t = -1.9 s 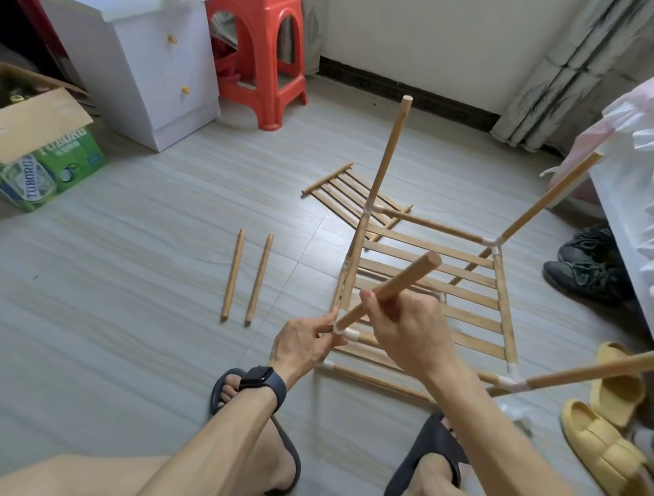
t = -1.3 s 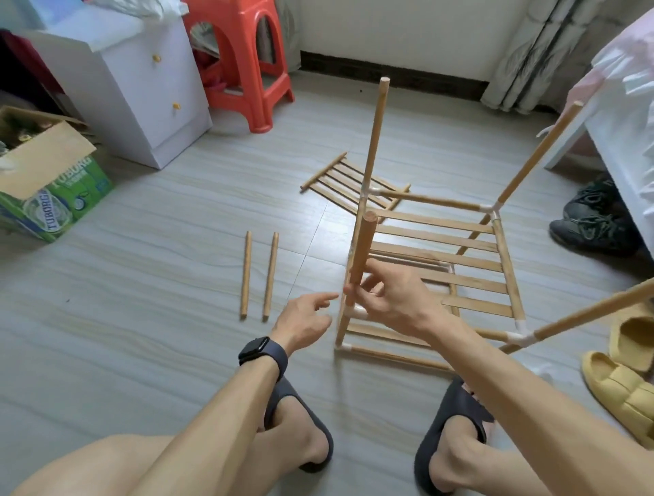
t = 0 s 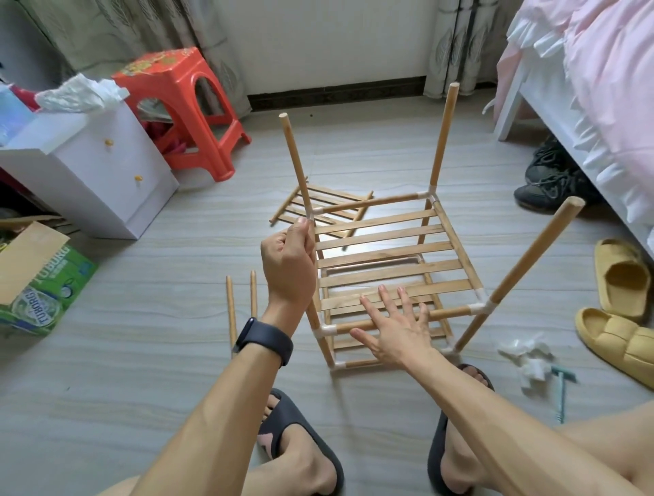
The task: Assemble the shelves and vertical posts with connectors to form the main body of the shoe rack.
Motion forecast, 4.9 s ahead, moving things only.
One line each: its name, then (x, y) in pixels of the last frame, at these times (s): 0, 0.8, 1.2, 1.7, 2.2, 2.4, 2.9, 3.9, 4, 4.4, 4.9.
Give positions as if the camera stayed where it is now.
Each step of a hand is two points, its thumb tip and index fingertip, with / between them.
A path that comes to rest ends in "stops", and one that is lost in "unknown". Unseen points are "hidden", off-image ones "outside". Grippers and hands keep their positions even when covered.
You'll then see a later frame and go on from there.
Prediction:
wooden post: (305, 286) (313, 288) (306, 294) (289, 274) stops
wooden rod: (253, 299) (253, 299) (253, 299) (253, 299) (253, 299) (253, 299) (253, 299) (253, 299) (253, 299) (253, 299) (256, 324)
white plastic connector: hidden hidden hidden hidden hidden hidden (499, 347) (340, 263) (327, 253) hidden hidden
left hand: (301, 220)/(312, 257) (293, 214)/(312, 253) (303, 218)/(310, 246) (399, 246)/(399, 205) (454, 313)/(442, 275) (444, 305)/(436, 269) (442, 300)/(433, 267) (276, 331)/(273, 328) (253, 328)/(250, 322) (263, 355)/(257, 343) (265, 367)/(264, 369)
right hand: (352, 327)/(363, 291) (357, 327)/(363, 292) (357, 330)/(361, 294) (449, 210)/(431, 200) (538, 362)/(545, 353) (521, 371)/(522, 349) (505, 348)/(505, 345) (329, 257)/(337, 254) (320, 253)/(326, 248) (319, 282)/(317, 271) (318, 286)/(320, 268)

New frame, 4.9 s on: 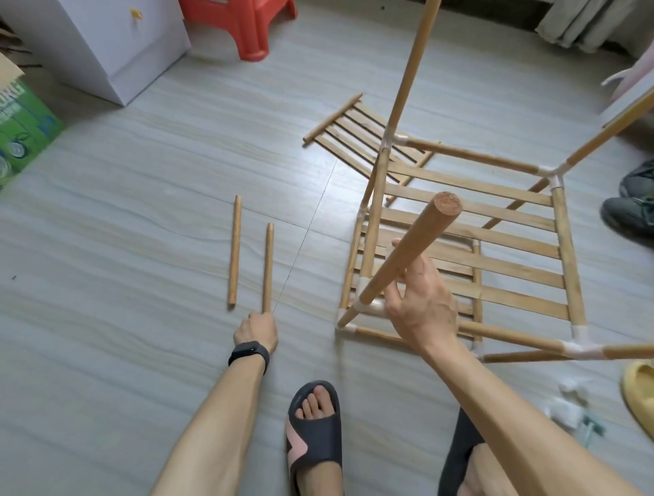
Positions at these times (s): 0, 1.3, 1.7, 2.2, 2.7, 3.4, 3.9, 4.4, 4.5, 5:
wooden rod: (269, 274) (326, 19) (370, 41) (383, 33) (352, 83) outside outside outside stops
white plastic connector: hidden (549, 182) (519, 172) (470, 167) (452, 188) (471, 202) (462, 192) (455, 184) (456, 182) (464, 194)
left hand: (268, 326)/(265, 326) (397, 188)/(449, 149) (453, 234)/(454, 192) (453, 208)/(442, 177) (486, 141)/(440, 182) (528, 162)/(456, 175) (626, 162)/outside (483, 111)/(493, 153) (481, 111)/(483, 148) (478, 114)/(484, 150)
right hand: (386, 271)/(393, 245) (621, 178)/(564, 144) (644, 209)/(560, 146) (513, 201)/(505, 130) (515, 179)/(503, 145) (538, 214)/(524, 173) unknown

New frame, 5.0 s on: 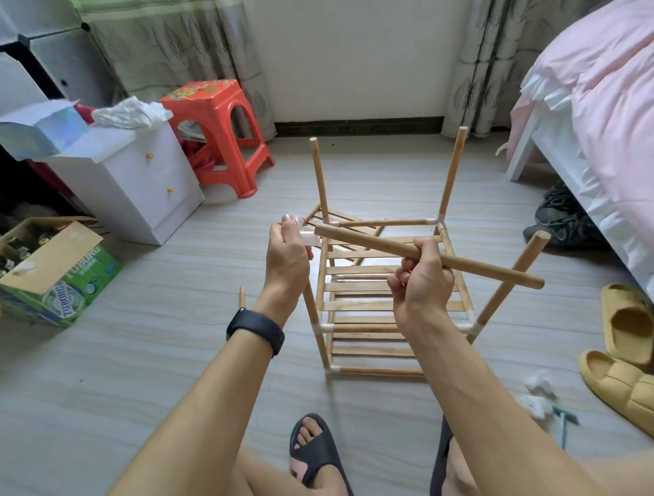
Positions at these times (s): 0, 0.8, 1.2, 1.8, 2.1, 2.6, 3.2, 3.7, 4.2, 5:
wooden rod: (427, 256) (420, 233) (408, 230) (409, 236) stops
white plastic connector: (307, 238) (300, 237) (292, 234) (301, 234) (289, 238) stops
white plastic connector: hidden hidden hidden hidden (536, 404) (536, 404) (519, 397) (578, 264) (458, 203) (532, 171)
left hand: (283, 212)/(303, 221) (277, 215)/(297, 221) (275, 212)/(293, 217) (296, 210)/(296, 218) (436, 308)/(432, 285) (469, 335)/(460, 300) (458, 332)/(459, 306) (465, 326)/(467, 304) (439, 201)/(435, 191) (511, 164)/(505, 172)
right hand: (410, 239)/(410, 252) (396, 218)/(393, 235) (380, 210)/(372, 232) (434, 240)/(426, 269) (498, 295)/(480, 300) (544, 399)/(542, 389) (524, 391)/(521, 394) (601, 271)/(594, 262) (491, 198)/(470, 187) (539, 173)/(514, 176)

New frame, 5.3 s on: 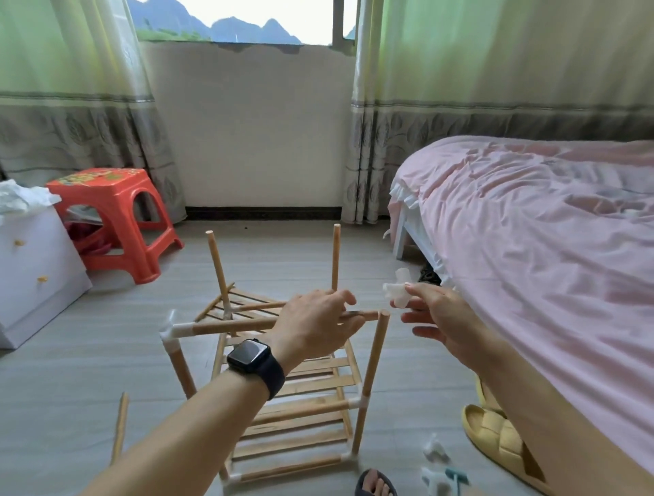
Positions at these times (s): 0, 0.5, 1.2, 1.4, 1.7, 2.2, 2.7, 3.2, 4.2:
wooden rod: (274, 323) (273, 319) (271, 319) (270, 320) (269, 323) (270, 325) (281, 315) (278, 312) (277, 308)
white plastic connector: (172, 332) (172, 332) (172, 332) (172, 332) (172, 332) (172, 332) (167, 326) (182, 318) (174, 314)
white plastic connector: (400, 289) (383, 301) (384, 305) (382, 308) (379, 310) (374, 313) (370, 307) (363, 301) (362, 297)
left hand: (363, 313)/(356, 297) (343, 304)/(344, 297) (342, 306)/(342, 299) (340, 305)/(343, 299) (342, 308)/(346, 301) (351, 314)/(357, 303) (173, 299)/(180, 316) (183, 309)/(181, 320) (188, 294)/(187, 325)
right hand: (407, 284)/(394, 294) (389, 292)/(377, 308) (385, 294)/(385, 313) (384, 300)/(384, 321) (382, 304)/(360, 324) (375, 305)/(371, 328) (371, 286)/(359, 317) (364, 293)/(365, 310) (365, 278)/(357, 318)

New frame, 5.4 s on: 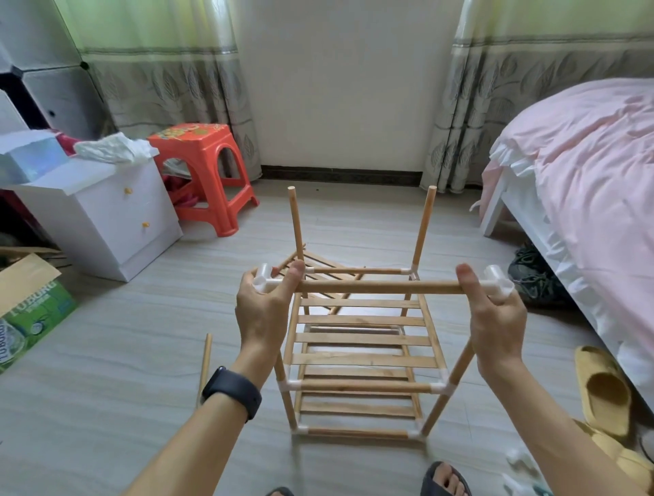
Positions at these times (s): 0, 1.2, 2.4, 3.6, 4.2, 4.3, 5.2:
wooden shoe rack frame: (360, 327) (360, 328) (368, 339) (379, 338) (392, 333) stops
wooden rod: (378, 287) (378, 288) (392, 186) stops
white plastic connector: (265, 280) (265, 282) (473, 191) stops
white plastic connector: (496, 283) (496, 283) (318, 187) stops
white plastic connector: (516, 487) (516, 487) (516, 487) (516, 487) (516, 487) (516, 487) (495, 486)
left hand: (294, 260)/(279, 270) (292, 272)/(277, 278) (266, 257)/(270, 251) (279, 283)/(284, 272) (319, 314)/(326, 279) (359, 327)/(371, 290) (407, 378)/(400, 353)
right hand: (463, 265)/(471, 304) (476, 268)/(494, 283) (433, 333)/(473, 282) (512, 314)/(488, 326) (543, 299)/(520, 302) (547, 329)/(525, 332) (490, 487)/(492, 479)

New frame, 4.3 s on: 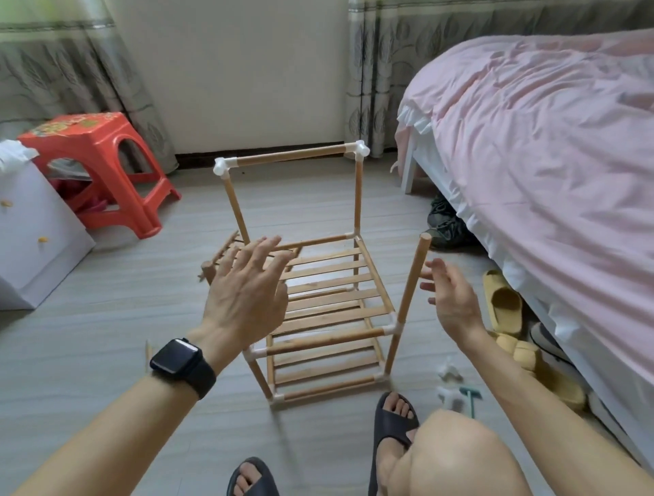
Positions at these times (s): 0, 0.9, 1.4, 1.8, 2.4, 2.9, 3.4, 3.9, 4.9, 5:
white plastic connector: (450, 397) (428, 392) (412, 299) (389, 263) (435, 236) (431, 214) (429, 227) (414, 224) (427, 222) (425, 223)
left hand: (282, 290)/(288, 254) (343, 328)/(335, 309) (410, 314)/(403, 292) (366, 260)/(371, 254) (433, 213)/(427, 220) (408, 281)/(402, 258) (416, 293)/(415, 293) (351, 332)/(332, 308) stops
right hand: (435, 257)/(423, 264) (426, 399)/(428, 393) (416, 302)/(410, 307) (410, 261)/(399, 266) (437, 235)/(436, 236) (433, 214)/(432, 212) (437, 226)/(406, 257) (419, 227)/(414, 241) (423, 219)/(418, 254) (420, 224)/(417, 251)

